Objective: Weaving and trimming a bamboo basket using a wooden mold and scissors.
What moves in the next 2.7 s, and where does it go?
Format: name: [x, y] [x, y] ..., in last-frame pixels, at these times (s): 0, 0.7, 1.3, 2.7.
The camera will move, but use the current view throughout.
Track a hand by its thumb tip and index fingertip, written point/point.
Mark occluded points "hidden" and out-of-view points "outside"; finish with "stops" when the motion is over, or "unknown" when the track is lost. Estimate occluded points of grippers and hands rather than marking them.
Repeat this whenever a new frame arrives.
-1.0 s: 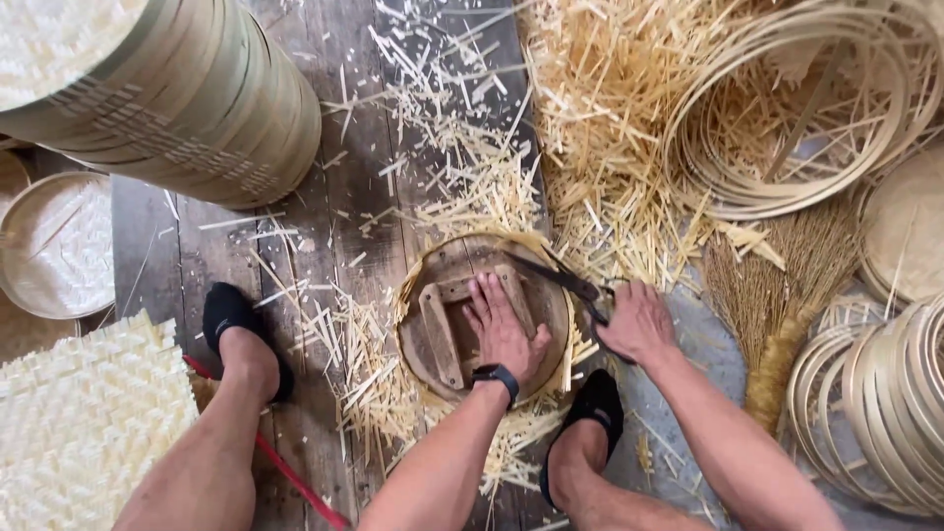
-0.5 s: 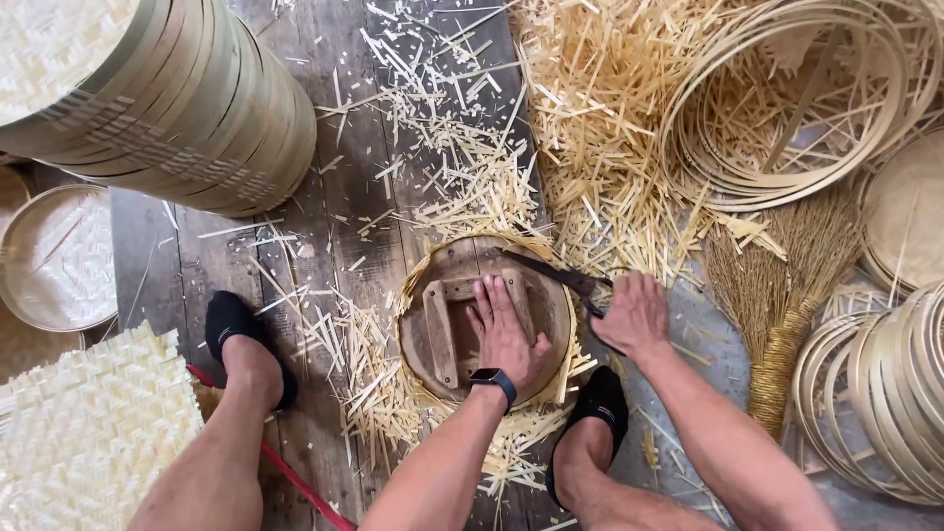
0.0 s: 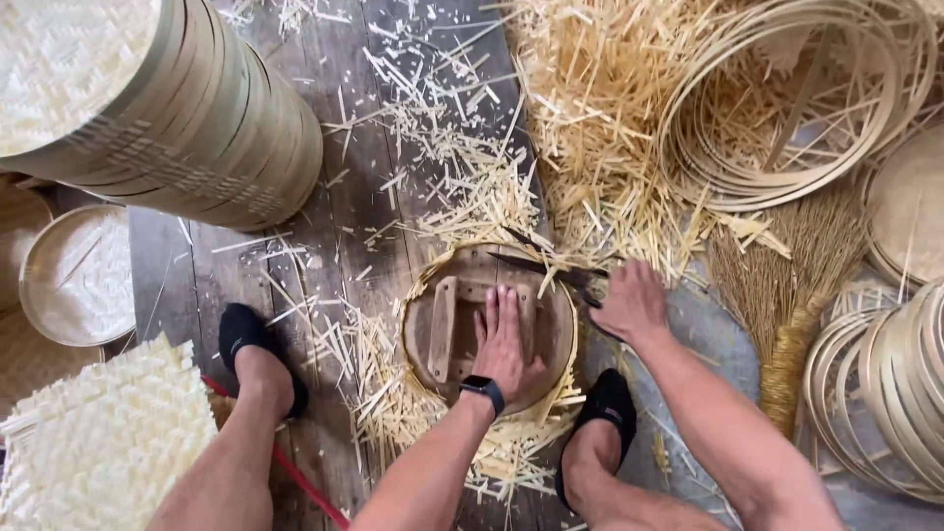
large black scissors: [572, 276] [606, 285] [603, 285] [612, 263]
left hand: [537, 362]/[507, 291] [511, 365]/[494, 297] [548, 356]/[496, 298] [522, 357]/[491, 291]
right hand: [596, 308]/[626, 283] [631, 302]/[652, 306] [629, 310]/[647, 298] [642, 290]/[658, 275]

